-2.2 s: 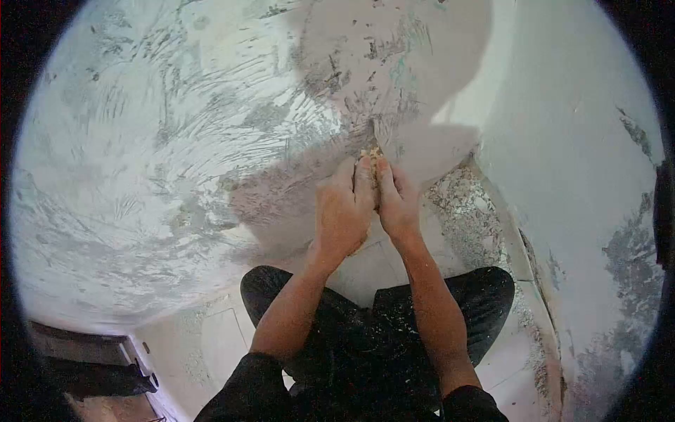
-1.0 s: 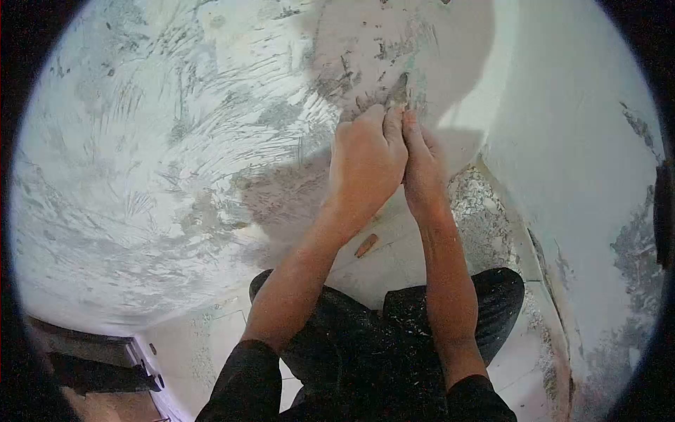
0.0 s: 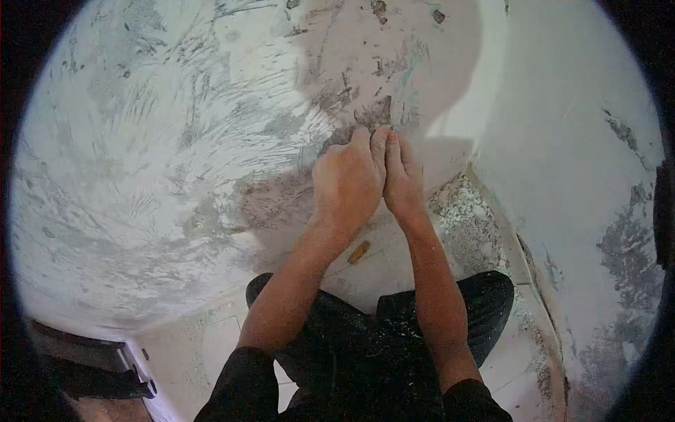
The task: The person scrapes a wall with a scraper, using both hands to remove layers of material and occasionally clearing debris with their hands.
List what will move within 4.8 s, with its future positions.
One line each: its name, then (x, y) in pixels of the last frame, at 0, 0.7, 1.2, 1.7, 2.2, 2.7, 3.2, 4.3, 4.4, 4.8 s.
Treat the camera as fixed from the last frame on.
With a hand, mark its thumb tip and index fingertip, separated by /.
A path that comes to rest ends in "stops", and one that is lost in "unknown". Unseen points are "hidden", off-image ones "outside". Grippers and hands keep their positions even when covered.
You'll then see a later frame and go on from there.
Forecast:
metal paint scraper: (380, 123) (373, 130) (383, 111) (392, 106) (401, 102) (412, 90) (430, 91) (397, 122) (398, 122) (416, 104)
left hand: (380, 136)/(368, 149) (367, 141)/(355, 155) (385, 126)/(367, 122) (378, 117)/(374, 114) (396, 112)/(387, 122) (410, 95)/(400, 114) (435, 107)/(421, 125) (399, 131)/(392, 150) (401, 130)/(392, 147) (427, 110)/(415, 125)
right hand: (392, 136)/(379, 136) (377, 142)/(360, 147) (389, 116)/(363, 124) (381, 120)/(373, 130) (411, 103)/(395, 115) (421, 98)/(411, 101) (442, 100)/(433, 104) (409, 133)/(397, 143) (407, 130)/(396, 137) (426, 113)/(411, 123)

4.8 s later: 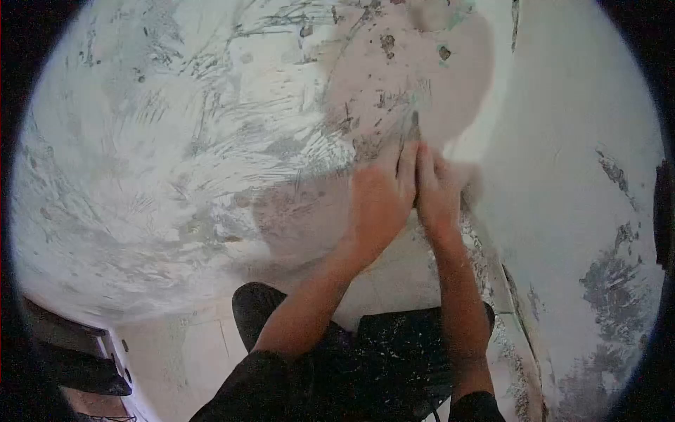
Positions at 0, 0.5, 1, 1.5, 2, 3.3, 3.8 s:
metal paint scraper: (413, 138) (390, 182) (402, 144) (389, 193) (381, 181) (382, 179) (391, 180)
left hand: (422, 147)/(410, 158) (394, 190)/(386, 216) (410, 152)/(402, 184) (394, 206)/(382, 207) (380, 192)/(372, 213) (389, 190)/(377, 209) (403, 195)/(392, 206)
right hand: (422, 147)/(407, 154) (398, 184)/(395, 189) (416, 143)/(408, 151) (402, 193)/(397, 200) (393, 182)/(386, 190) (395, 178)/(387, 193) (404, 178)/(398, 190)

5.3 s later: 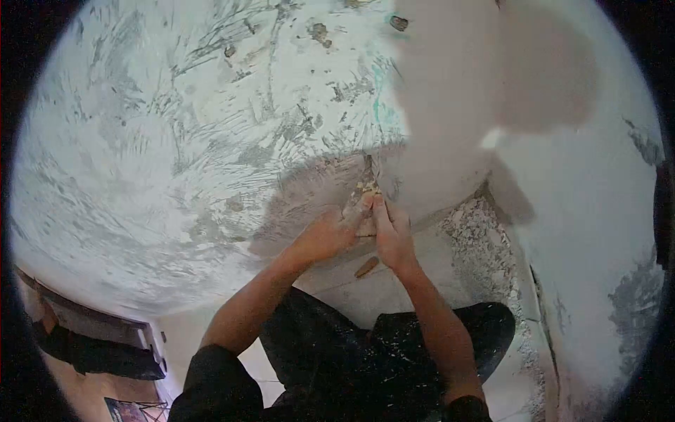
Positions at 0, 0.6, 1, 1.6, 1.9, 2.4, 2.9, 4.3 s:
metal paint scraper: (367, 187) (373, 161) (374, 168) (389, 64) (378, 175) (371, 156) (371, 167) (384, 169)
left hand: (374, 202)/(361, 201) (382, 189)/(373, 173) (380, 174)/(372, 194) (407, 116)/(388, 116) (386, 199)/(371, 233) (375, 167)/(371, 190) (376, 173)/(371, 214) (387, 177)/(378, 197)
right hand: (379, 197)/(370, 206) (388, 172)/(378, 184) (388, 178)/(379, 187) (415, 83)/(398, 102) (393, 192)/(387, 198) (385, 168)/(375, 175) (388, 175)/(382, 193) (398, 178)/(387, 182)

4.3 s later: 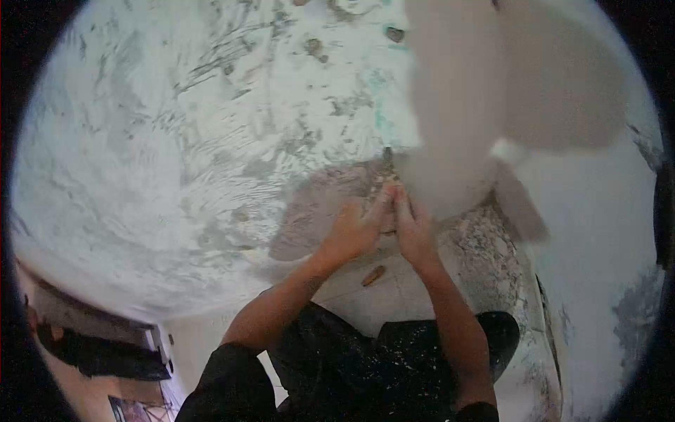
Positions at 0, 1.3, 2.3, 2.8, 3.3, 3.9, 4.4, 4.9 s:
metal paint scraper: (387, 180) (394, 156) (394, 182) (387, 167) (383, 58) (388, 175) stops
left hand: (390, 189)/(381, 209) (401, 161)/(402, 192) (404, 198)/(401, 209) (389, 179)/(394, 202) (380, 75)/(387, 99) (392, 186)/(388, 216) (391, 174)/(387, 204) (389, 181)/(389, 208)
right hand: (401, 190)/(391, 193) (412, 164)/(408, 170) (410, 190)/(408, 192) (405, 178)/(402, 192) (413, 73)/(399, 95) (406, 186)/(404, 195) (403, 176)/(399, 180) (404, 182)/(399, 191)

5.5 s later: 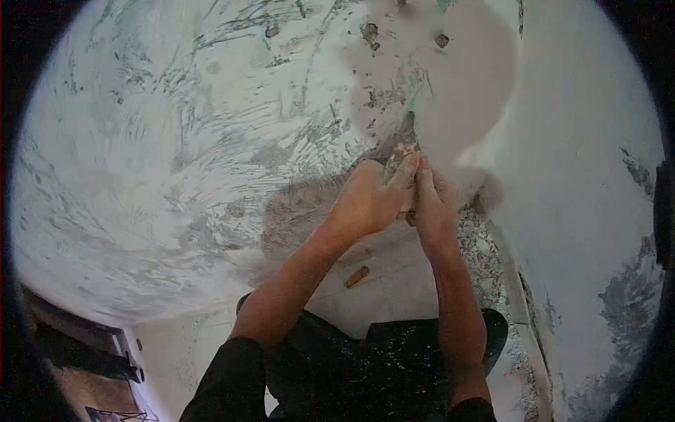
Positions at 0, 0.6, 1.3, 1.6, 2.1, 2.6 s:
metal paint scraper: (406, 151) (421, 145) (410, 183) (411, 141) (411, 132) (393, 162)
left hand: (412, 157)/(395, 196) (429, 154)/(410, 192) (411, 198)/(399, 218) (418, 165)/(406, 158) (404, 169)/(409, 147) (400, 166)/(389, 187)
right hand: (425, 160)/(402, 169) (440, 154)/(420, 164) (422, 196)/(411, 200) (421, 152)/(402, 171) (423, 149)/(401, 161) (409, 172)/(387, 185)

